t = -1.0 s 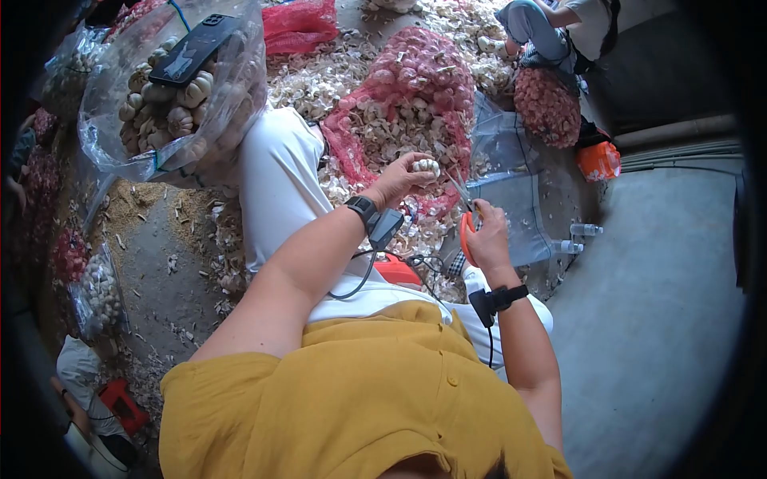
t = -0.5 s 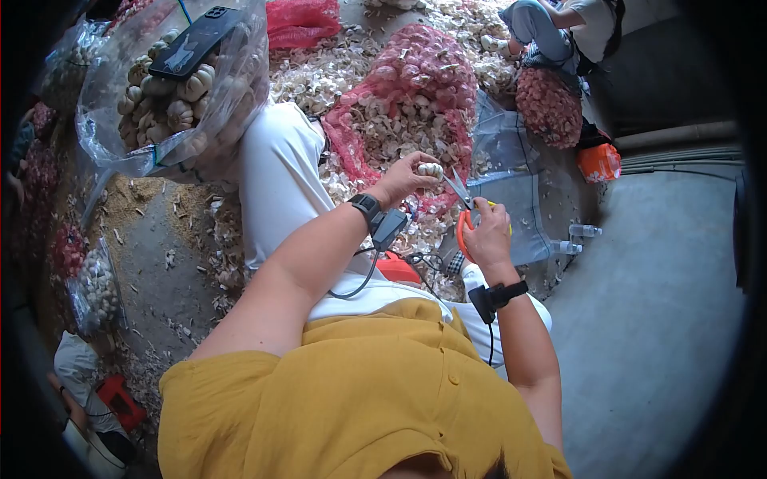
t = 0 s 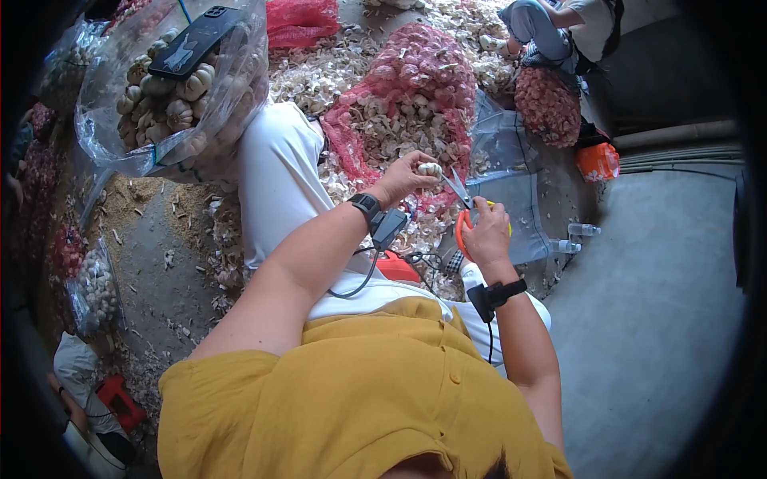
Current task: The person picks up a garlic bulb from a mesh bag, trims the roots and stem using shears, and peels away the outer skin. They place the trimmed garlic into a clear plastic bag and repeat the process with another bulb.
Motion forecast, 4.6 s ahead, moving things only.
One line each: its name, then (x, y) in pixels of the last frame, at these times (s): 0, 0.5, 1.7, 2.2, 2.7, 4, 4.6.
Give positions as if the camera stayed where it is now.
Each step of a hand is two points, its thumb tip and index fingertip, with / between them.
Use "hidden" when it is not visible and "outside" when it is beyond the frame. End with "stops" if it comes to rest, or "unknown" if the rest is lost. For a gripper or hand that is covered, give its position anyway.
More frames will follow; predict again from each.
white garlic bulb: (429, 171) (429, 171) (428, 174) (431, 176) (451, 185) (455, 164) (454, 146)
orange-handled shears: (470, 208) (470, 208) (471, 209) (473, 205) (466, 185) (467, 162) (468, 138)
left hand: (439, 181)/(436, 164) (438, 180)/(437, 164) (438, 184)/(436, 166) (438, 174)/(437, 165) (450, 185)/(450, 175) (456, 154)/(461, 157) (456, 135)/(460, 137)
right hand: (464, 218)/(477, 199) (463, 218)/(476, 202) (464, 219)/(477, 202) (463, 213)/(477, 199) (451, 197)/(464, 181) (450, 172)/(465, 149) (459, 154)/(465, 130)

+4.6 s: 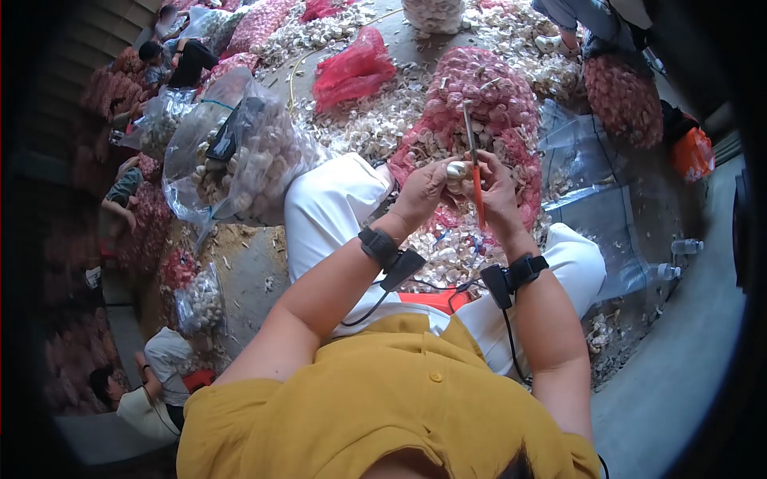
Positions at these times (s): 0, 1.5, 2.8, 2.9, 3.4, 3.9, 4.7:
white garlic bulb: (458, 174) (466, 178) stops
orange-handled shears: (475, 162) (487, 168) (489, 167) (485, 168) (487, 170) (496, 166) (496, 171)
left hand: (447, 163)/(467, 162) (458, 162)/(461, 175) (451, 161)/(459, 164) (456, 168)/(459, 165) (464, 177)/(461, 172) (461, 181)/(456, 162) (454, 169)/(456, 169)
right hand: (464, 182)/(473, 153) (472, 188)/(476, 161) (468, 187)/(483, 156) (466, 188)/(481, 157) (467, 189)/(484, 158) stops

